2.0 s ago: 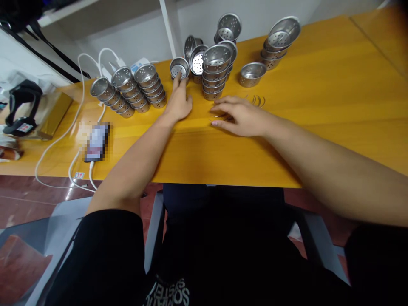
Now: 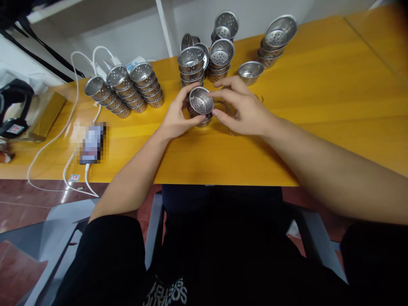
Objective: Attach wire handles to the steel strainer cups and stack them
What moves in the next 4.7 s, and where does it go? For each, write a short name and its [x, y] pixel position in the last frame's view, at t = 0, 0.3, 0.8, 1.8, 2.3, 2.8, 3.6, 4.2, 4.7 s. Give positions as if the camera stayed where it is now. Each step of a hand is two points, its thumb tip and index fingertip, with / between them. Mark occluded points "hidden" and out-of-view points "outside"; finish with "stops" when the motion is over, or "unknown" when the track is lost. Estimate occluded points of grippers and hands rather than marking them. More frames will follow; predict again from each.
perforated steel strainer cup: [201, 102] [203, 107] [201, 108] [179, 108] [186, 112] [186, 112] [186, 112] [188, 116] [190, 112]
perforated steel strainer cup: [204, 120] [204, 120] [204, 120] [204, 120] [203, 106] [200, 104] [196, 104] [184, 105] [187, 101]
left hand: [205, 120]/[200, 86] [212, 125]/[206, 93] [207, 127]/[206, 92] [188, 122]/[181, 98] [203, 133]/[202, 100] [206, 121]/[201, 89] [202, 117]/[197, 90] [190, 121]/[184, 92] [195, 115]/[188, 89]
right hand: [210, 116]/[200, 99] [207, 121]/[196, 113] [207, 124]/[209, 113] [219, 117]/[220, 107] [210, 120]/[204, 120] [207, 125]/[203, 114] [215, 106]/[219, 102] [217, 111]/[227, 107] [217, 112]/[225, 108]

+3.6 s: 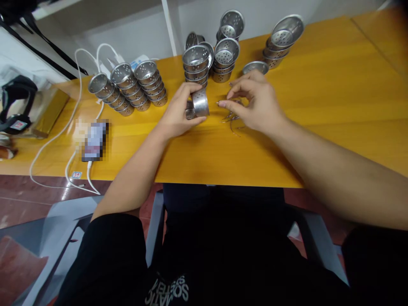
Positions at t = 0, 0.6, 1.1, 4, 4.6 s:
perforated steel strainer cup: [190, 110] [191, 116] [193, 111] [218, 101] [218, 101]
perforated steel strainer cup: [200, 103] [188, 104] [190, 100] [223, 86] [223, 86]
perforated steel strainer cup: [254, 69] [254, 69] [254, 69] [248, 66] [215, 94]
left hand: [205, 117]/[201, 90] [193, 120]/[188, 91] [198, 114]/[192, 88] [200, 73]/[199, 70] [221, 115]/[221, 75]
right hand: [218, 105]/[223, 101] [220, 111]/[230, 107] [220, 112]/[228, 108] [241, 81]/[250, 79] [214, 119]/[212, 106]

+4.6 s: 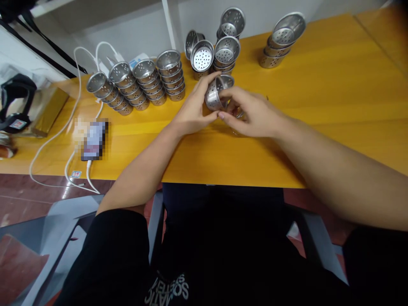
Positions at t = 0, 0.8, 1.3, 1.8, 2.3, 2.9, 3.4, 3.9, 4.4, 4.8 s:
perforated steel strainer cup: [228, 82] [228, 82] [228, 82] [228, 82] [228, 82] [215, 102] stops
perforated steel strainer cup: [215, 94] [218, 95] [216, 93] [217, 90] [198, 82] [209, 83] [213, 88] stops
left hand: [221, 114]/[222, 74] [216, 108]/[227, 74] [219, 109]/[224, 72] [220, 107]/[221, 72] [202, 94]/[192, 66] [207, 99]/[204, 71] [215, 104]/[211, 82] [218, 104]/[214, 83] [217, 112]/[209, 79] [216, 114]/[206, 81]
right hand: [214, 119]/[212, 105] [223, 107]/[220, 107] [224, 103]/[215, 99] [222, 104]/[217, 100] [229, 102]/[240, 99] [222, 112]/[213, 89] [221, 112]/[211, 87] [220, 112]/[210, 85] [218, 115]/[219, 70] [237, 88]/[241, 58]

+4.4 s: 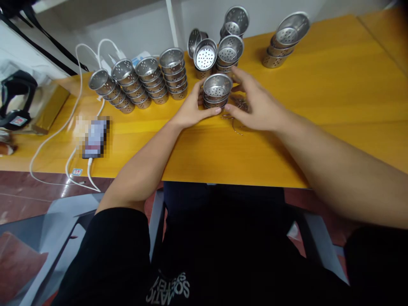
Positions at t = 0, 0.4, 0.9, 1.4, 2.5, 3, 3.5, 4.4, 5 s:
perforated steel strainer cup: [230, 48] [230, 48] [230, 49] [245, 36] [220, 83] [214, 78] [218, 75] [226, 69] [222, 78]
perforated steel strainer cup: hidden hidden [227, 66] [230, 53] [203, 93] [199, 92] [196, 95] [192, 98] [197, 93]
left hand: [219, 111]/[211, 78] [217, 113]/[207, 80] [218, 111]/[207, 80] [220, 94]/[199, 43] [224, 105]/[229, 63] [219, 102]/[217, 59] unknown
right hand: [220, 113]/[222, 69] [239, 87]/[243, 57] [216, 73]/[229, 64] [229, 74]/[236, 69] [223, 103]/[229, 96] [226, 112]/[233, 94] [228, 105]/[239, 102] [220, 91]/[212, 86] [210, 104]/[210, 94]

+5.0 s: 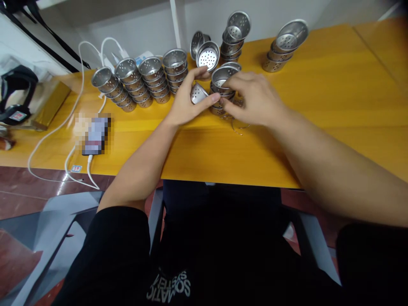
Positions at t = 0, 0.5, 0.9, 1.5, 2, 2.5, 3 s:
perforated steel strainer cup: [224, 80] [226, 73] [226, 73] [226, 73] [226, 73] [223, 78] [211, 88]
perforated steel strainer cup: [199, 94] [203, 82] [218, 85] [219, 88] [204, 68] [206, 67] [212, 73]
right hand: [211, 105]/[212, 95] [212, 112]/[205, 83] [214, 106]/[217, 100] [218, 99]/[227, 98] [234, 98]/[248, 96] [223, 106]/[224, 72] [218, 113]/[219, 66]

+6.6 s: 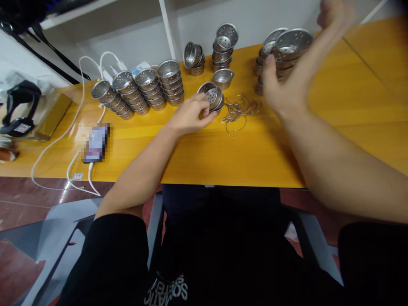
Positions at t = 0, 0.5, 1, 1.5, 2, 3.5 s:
perforated steel strainer cup: [210, 96] [211, 101] [213, 97] [213, 93] [207, 95] [198, 86]
perforated steel strainer cup: [218, 100] [215, 111] [206, 108] [205, 105] [196, 104] [190, 103]
perforated steel strainer cup: [217, 110] [216, 118] [208, 117] [211, 120] stops
left hand: [211, 113]/[205, 118] [215, 122]/[207, 85] [220, 113]/[215, 89] [218, 107]/[215, 83] [220, 105]/[212, 81] [200, 95]/[195, 87]
right hand: [265, 60]/outside [216, 113]/[214, 89] [215, 120]/[212, 109] [215, 112]/[213, 105] [218, 111]/[213, 98] [225, 108]/[220, 100]

